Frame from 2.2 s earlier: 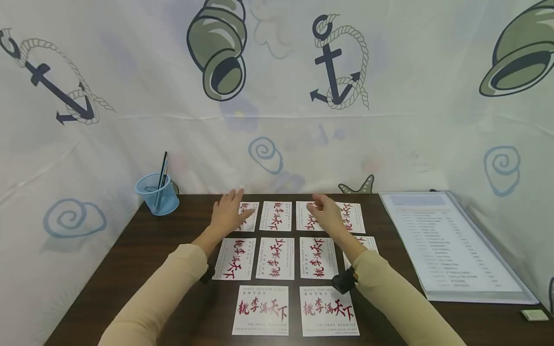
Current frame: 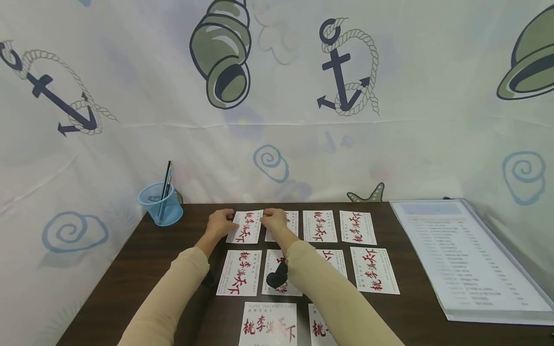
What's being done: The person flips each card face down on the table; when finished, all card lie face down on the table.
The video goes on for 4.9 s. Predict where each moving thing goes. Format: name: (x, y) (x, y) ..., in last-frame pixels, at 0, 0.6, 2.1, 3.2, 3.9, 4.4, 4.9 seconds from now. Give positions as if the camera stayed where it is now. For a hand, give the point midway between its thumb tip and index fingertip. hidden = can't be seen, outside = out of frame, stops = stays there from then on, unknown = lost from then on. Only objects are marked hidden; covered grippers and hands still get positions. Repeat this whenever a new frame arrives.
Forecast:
white card with red calligraphy: (245, 227) (245, 223) (249, 199) (248, 210) (238, 227) stops
left hand: (228, 218) (227, 216) (235, 193) (226, 212) (218, 227) stops
right hand: (254, 213) (253, 213) (245, 212) (255, 211) (246, 229) (247, 228) (254, 218)

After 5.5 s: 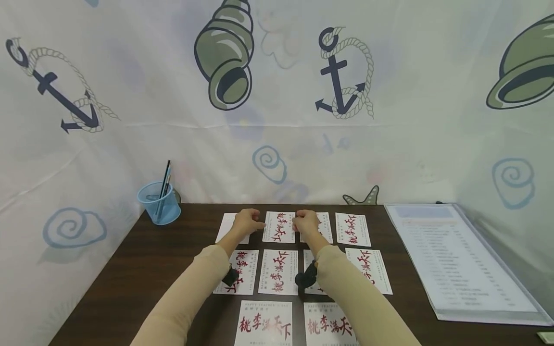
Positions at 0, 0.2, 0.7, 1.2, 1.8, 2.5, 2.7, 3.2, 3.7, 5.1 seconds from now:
white card with red calligraphy: (280, 227) (280, 227) (278, 227) (279, 226) (279, 226) (278, 224) (279, 224) (277, 216) (274, 199) (273, 225)
left hand: (255, 218) (258, 218) (260, 221) (261, 221) (260, 221) (259, 216) (259, 212) (256, 204) (260, 195) (254, 226)
right hand: (288, 214) (289, 214) (288, 214) (289, 214) (288, 215) (285, 212) (286, 211) (277, 211) (267, 211) (280, 224)

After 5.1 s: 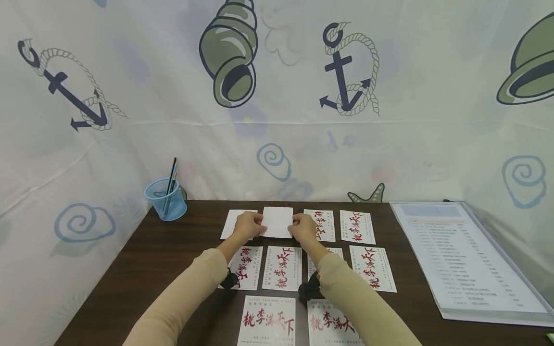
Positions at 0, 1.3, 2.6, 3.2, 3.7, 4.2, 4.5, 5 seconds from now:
white card with red calligraphy: (321, 225) (321, 225) (321, 225) (319, 224) (320, 222) (319, 220) (316, 219) (308, 203)
left hand: (258, 223) (257, 228) (299, 218) (298, 224) (299, 224) (297, 210) (292, 205) (291, 197)
right hand: (284, 222) (283, 226) (328, 212) (326, 213) (326, 211) (324, 208) (320, 208) (297, 214)

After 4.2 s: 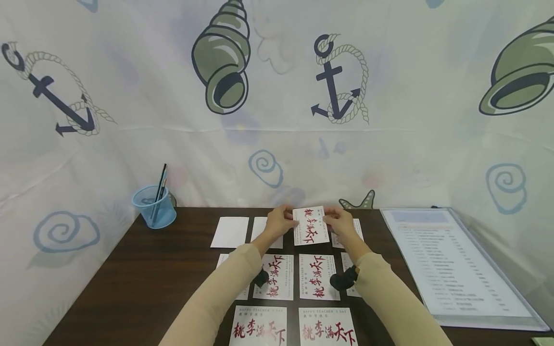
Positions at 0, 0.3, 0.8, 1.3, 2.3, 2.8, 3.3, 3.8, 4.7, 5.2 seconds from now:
white card with red calligraphy: (311, 226) (308, 225) (300, 209) (300, 210) (306, 229) stops
left hand: (289, 216) (284, 212) (283, 203) (286, 197) (284, 235) (284, 236) (284, 236) (302, 223) (326, 234) (327, 236)
right hand: (316, 214) (312, 215) (289, 220) (304, 210) (312, 227) (312, 231) (312, 231) (339, 215) (354, 222) (353, 222)

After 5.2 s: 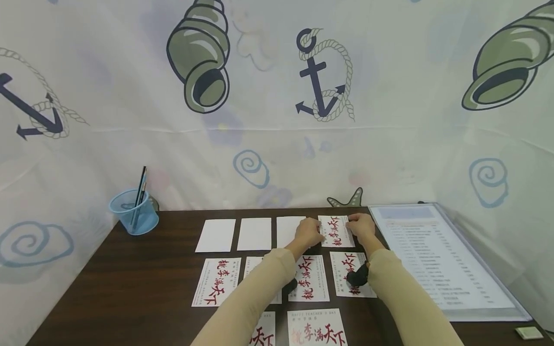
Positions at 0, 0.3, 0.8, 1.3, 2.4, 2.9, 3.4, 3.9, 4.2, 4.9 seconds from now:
white card with red calligraphy: (336, 232) (336, 230) (335, 225) (324, 228) (316, 209) (326, 212) (331, 227) (332, 230) stops
left hand: (315, 236) (316, 233) (311, 220) (300, 213) (296, 201) (302, 215) (310, 229) (309, 237) (309, 238) (303, 223)
right hand: (341, 221) (341, 220) (339, 213) (328, 216) (324, 212) (333, 213) (337, 226) (337, 230) (337, 230) (336, 224)

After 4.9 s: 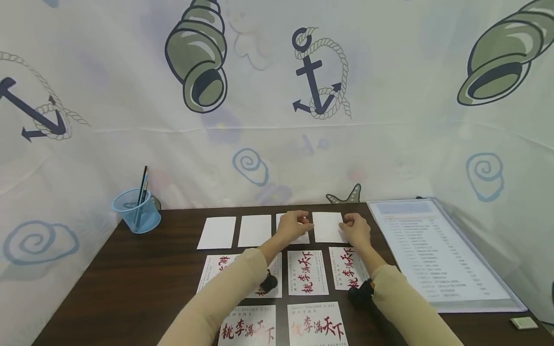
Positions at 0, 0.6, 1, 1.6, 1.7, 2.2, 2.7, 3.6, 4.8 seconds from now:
white card with red calligraphy: (216, 273) (216, 273) (216, 273) (218, 278) (219, 278) (218, 279) (221, 280) (228, 240) (222, 244)
left hand: (302, 220) (228, 238) (206, 257) (202, 265) (202, 265) (203, 264) (201, 263) (208, 227) (200, 244)
right hand: (334, 221) (259, 237) (233, 257) (231, 261) (231, 262) (233, 261) (233, 256) (219, 247) (233, 242)

